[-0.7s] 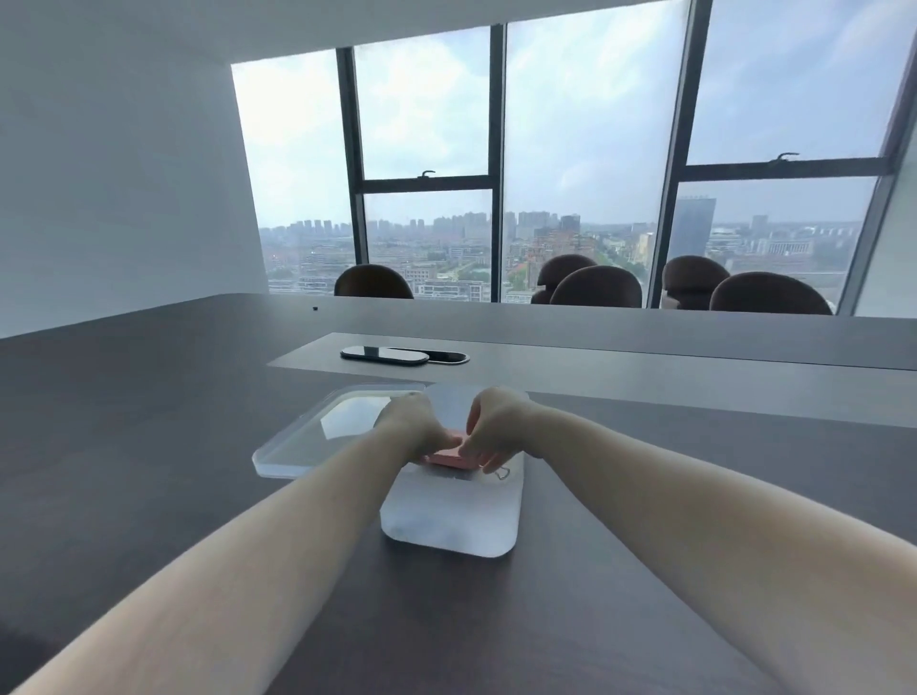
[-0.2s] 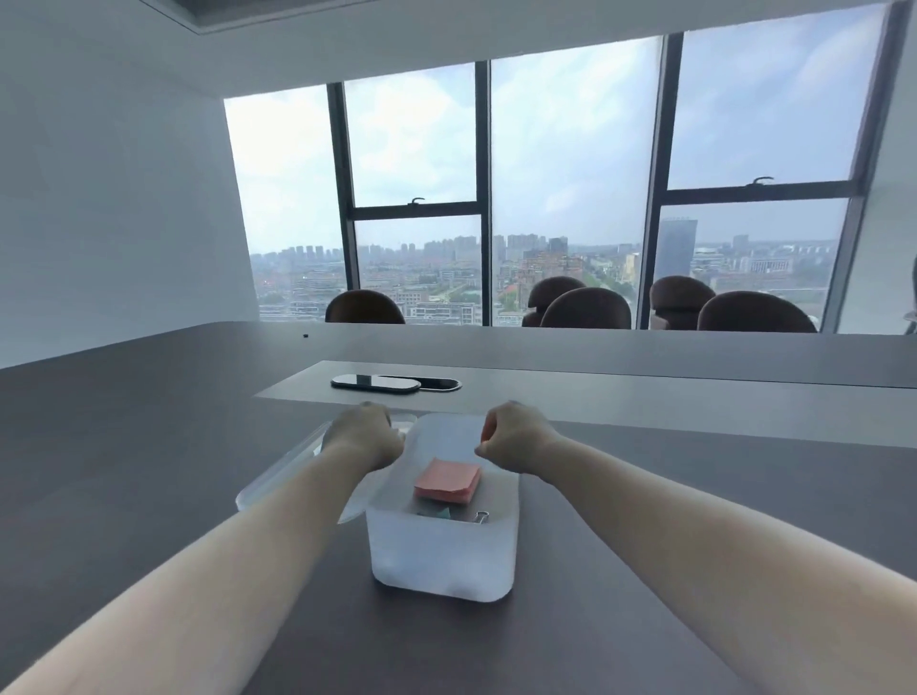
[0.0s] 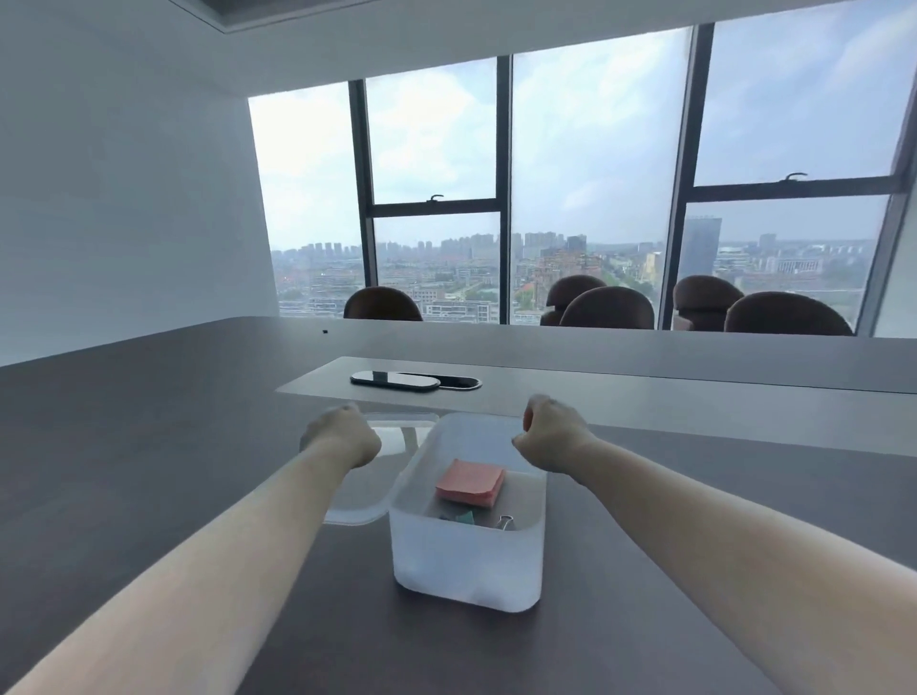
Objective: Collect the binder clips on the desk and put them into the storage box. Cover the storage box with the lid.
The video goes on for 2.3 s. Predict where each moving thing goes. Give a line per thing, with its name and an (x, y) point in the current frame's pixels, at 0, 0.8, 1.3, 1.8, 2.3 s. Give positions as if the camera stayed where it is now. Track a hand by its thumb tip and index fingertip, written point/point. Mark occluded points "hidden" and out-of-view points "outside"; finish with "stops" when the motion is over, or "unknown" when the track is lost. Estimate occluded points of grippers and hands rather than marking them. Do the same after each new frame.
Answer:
translucent plastic box lid: (367, 467) (372, 446) (427, 401) (491, 436) (546, 467)
left hand: (360, 433)/(347, 421) (293, 426)/(290, 416) (353, 338)/(350, 338) (517, 388)/(513, 371) (546, 456)/(539, 439)
right hand: (526, 436)/(526, 428) (552, 450)/(546, 459) (562, 447)/(553, 460) (591, 452)/(595, 471) (598, 480)/(604, 499)

